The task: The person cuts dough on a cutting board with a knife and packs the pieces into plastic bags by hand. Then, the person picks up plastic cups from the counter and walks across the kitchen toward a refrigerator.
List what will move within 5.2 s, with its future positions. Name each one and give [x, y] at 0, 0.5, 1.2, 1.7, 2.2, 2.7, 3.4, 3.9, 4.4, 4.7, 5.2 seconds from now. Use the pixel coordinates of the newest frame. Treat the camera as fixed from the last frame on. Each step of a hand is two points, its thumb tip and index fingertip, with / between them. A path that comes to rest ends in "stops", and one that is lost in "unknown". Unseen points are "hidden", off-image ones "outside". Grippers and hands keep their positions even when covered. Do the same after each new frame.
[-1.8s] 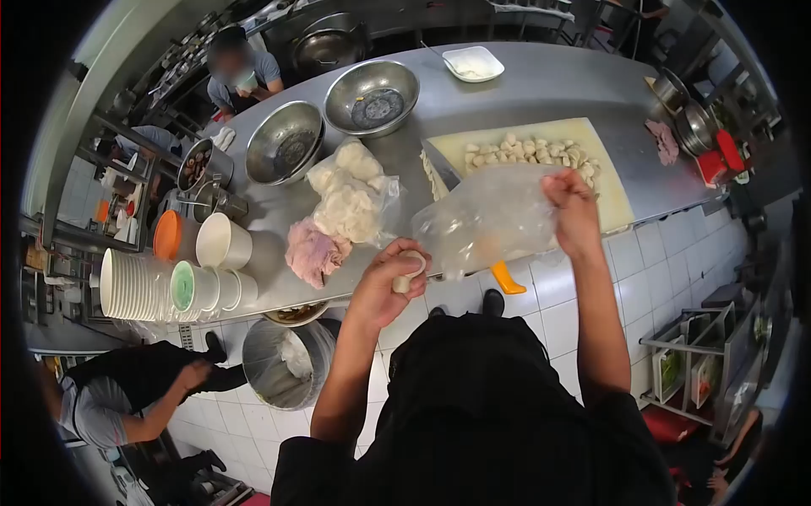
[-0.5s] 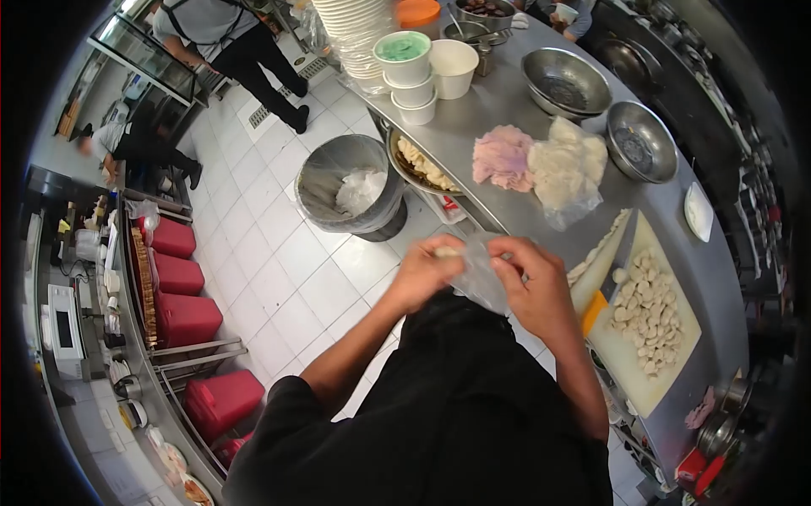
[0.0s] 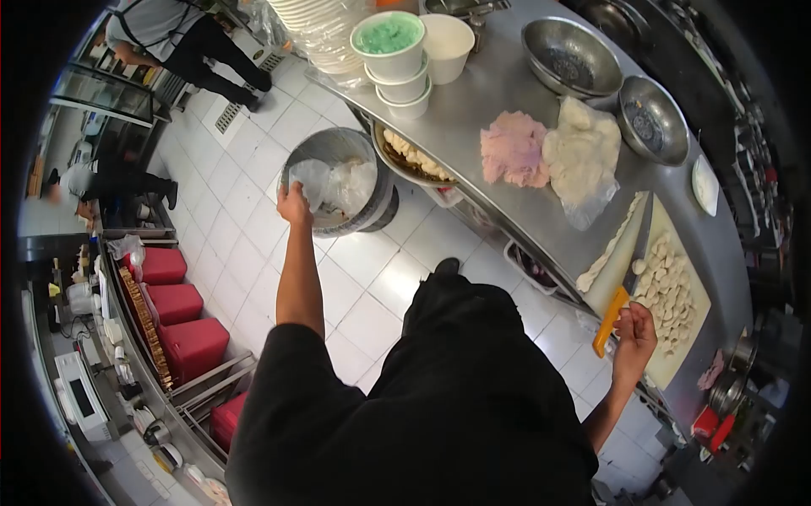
clear plastic bag: [308, 183] [351, 188] stops
knife with orange handle: [630, 276] [631, 276] [645, 290] [639, 304] [637, 287] [649, 302] [643, 301] [639, 305] [630, 295] [645, 295] [631, 297]
small strip of dough: [461, 261] [453, 248] [626, 277] [618, 284] [615, 285] [625, 269] [628, 276] [623, 275] [627, 278] [627, 284] [616, 282]
left hand: [298, 182]/[295, 182] [469, 226]/[467, 224] [633, 290]/[641, 283] [634, 295]/[638, 291] [628, 294]/[632, 292] [637, 278]/[644, 266] [633, 287]/[642, 280] [630, 286]/[634, 276] [631, 287]/[635, 279] [632, 295]/[641, 286] [621, 295]/[629, 286]
right hand: [625, 312]/[630, 302] [610, 300]/[633, 292] [643, 312]/[649, 302] [636, 327]/[639, 323] [629, 321]/[631, 321] [646, 321]/[645, 321] [639, 321]/[640, 322] [635, 326]/[636, 329] [627, 314]/[627, 316] [641, 312]/[641, 314] [627, 316]/[628, 317]

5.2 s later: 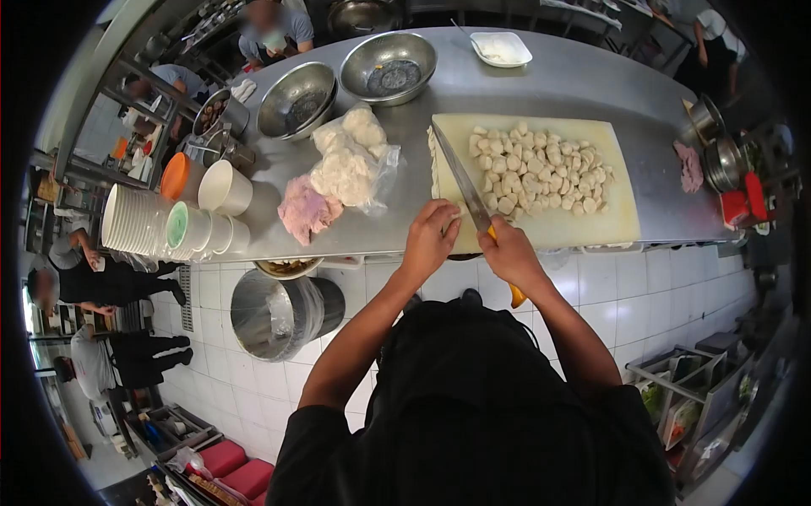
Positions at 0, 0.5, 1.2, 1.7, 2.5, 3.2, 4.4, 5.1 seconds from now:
knife with orange handle: [479, 213] [488, 208] [477, 213] [477, 211] [520, 182] [435, 198] [417, 192] [416, 187]
small strip of dough: [455, 216] [465, 201] [457, 213] [462, 214] [497, 222] stops
left hand: [458, 224]/[456, 211] [463, 217]/[457, 203] [456, 217]/[455, 207] [456, 221]/[456, 214] [511, 180]/[510, 170] [369, 216]/[368, 209] [321, 197]/[321, 191] [213, 258]/[214, 259]
right hand: [482, 233]/[492, 230] [489, 229]/[500, 227] [479, 237]/[489, 235] [473, 234]/[483, 232] [528, 223]/[538, 199] [405, 239]/[426, 208] [394, 236]/[403, 198] [400, 233]/[404, 196]

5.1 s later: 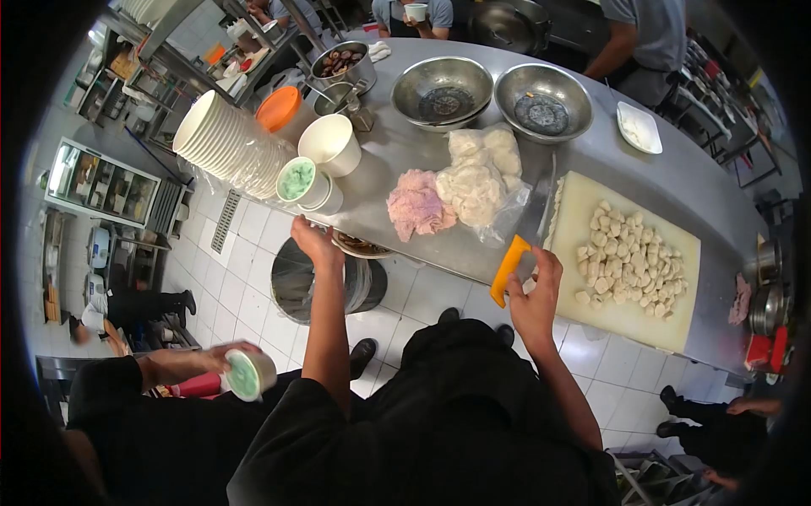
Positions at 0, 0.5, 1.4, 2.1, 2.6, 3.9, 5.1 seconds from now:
stacked white cups with green dessert: [307, 186] [309, 186] [329, 202] [390, 171] [520, 209] [588, 277] [450, 227]
left hand: [301, 215]/[298, 214] [265, 194]/[282, 185] [303, 202]/[314, 193] [303, 183]/[341, 155] [433, 212]/[481, 184] [575, 317]/[606, 257] [373, 215]/[411, 188]
right hand: [516, 278]/[537, 247] [373, 254]/[379, 209] [314, 231]/[329, 183] [337, 221]/[383, 155] [456, 266]/[550, 210] [527, 349]/[636, 295] [404, 273]/[450, 219]

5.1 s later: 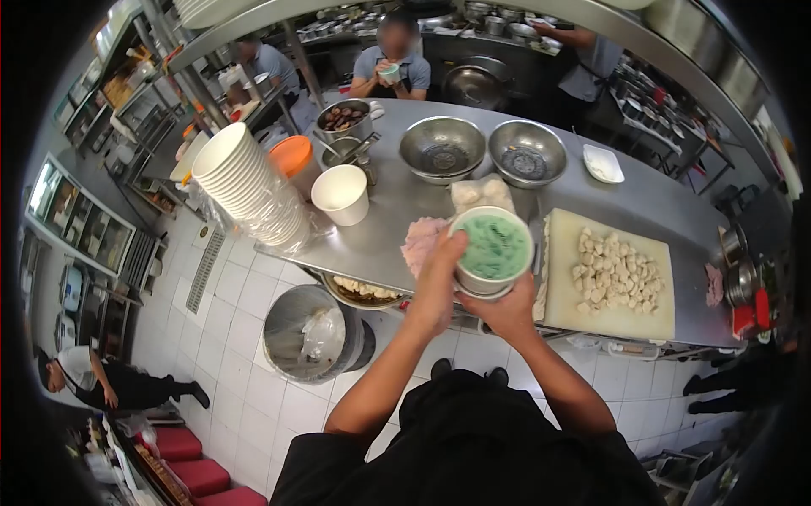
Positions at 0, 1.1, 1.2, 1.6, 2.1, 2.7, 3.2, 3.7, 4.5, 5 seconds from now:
stacked white cups with green dessert: [490, 252] [370, 230] [372, 226] [373, 226] [373, 226] [373, 226] hidden hidden hidden hidden
left hand: [459, 232]/[473, 216] [346, 223]/[359, 219] [344, 222]/[353, 212] [319, 328]/[317, 319] [317, 459]/[321, 449] outside outside outside outside unknown
right hand: [459, 293]/[493, 244] [361, 254]/[376, 221] [364, 254]/[380, 220] [381, 286]/[402, 233] [402, 397]/[390, 378] [293, 439]/[285, 427] [335, 389]/[337, 384] [151, 419]/[148, 418] unknown

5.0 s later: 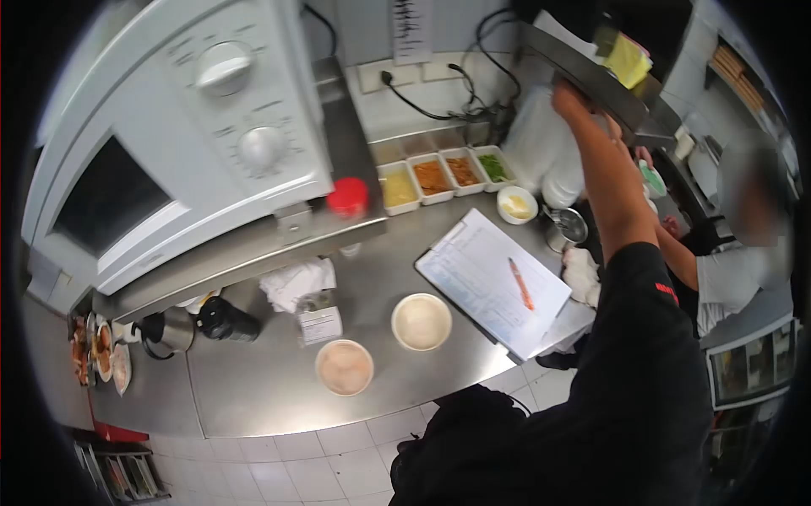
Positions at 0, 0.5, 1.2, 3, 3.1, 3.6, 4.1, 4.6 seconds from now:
clear plastic bag: hidden hidden [543, 151] outside outside outside outside outside
clear plastic bag: hidden hidden hidden [561, 67] [521, 113] outside hidden hidden

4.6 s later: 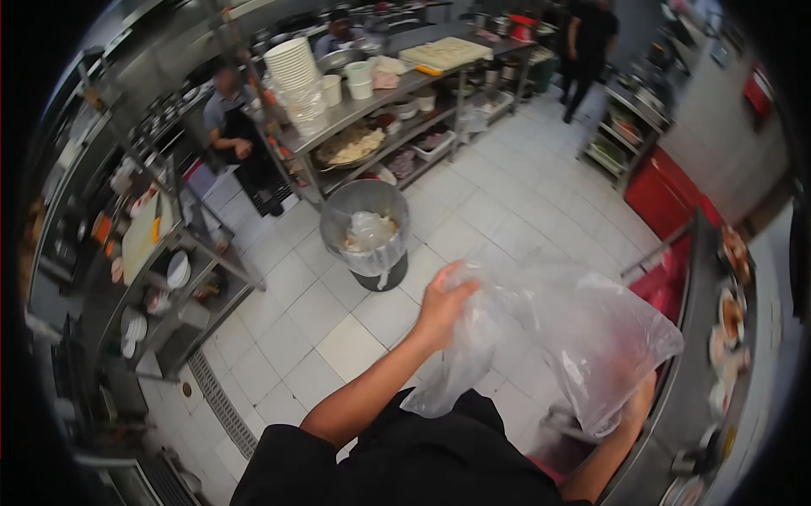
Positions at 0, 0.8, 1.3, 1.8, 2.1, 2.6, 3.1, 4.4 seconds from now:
clear plastic bag: [459, 344] [368, 172] [450, 100] [446, 82] [424, 83] [424, 70] [374, 77] [336, 77]
clear plastic bag: [585, 331] [484, 163] [480, 129] [479, 99] [478, 97] [481, 87] [453, 91] [442, 90]
left hand: [469, 282]/[470, 271] [317, 171]/[315, 179] [450, 106]/[448, 104] [451, 96]/[444, 96] [431, 92]/[426, 91] [420, 85]/[417, 82] [370, 84]/[363, 84] [350, 90]/[336, 92]
right hand: [631, 354]/[628, 348] [487, 149]/[483, 145] [463, 115]/[459, 115] [461, 93]/[455, 95] [477, 86]/[476, 89] [481, 77]/[479, 78] [451, 82]/[448, 84] [445, 84]/[442, 84]

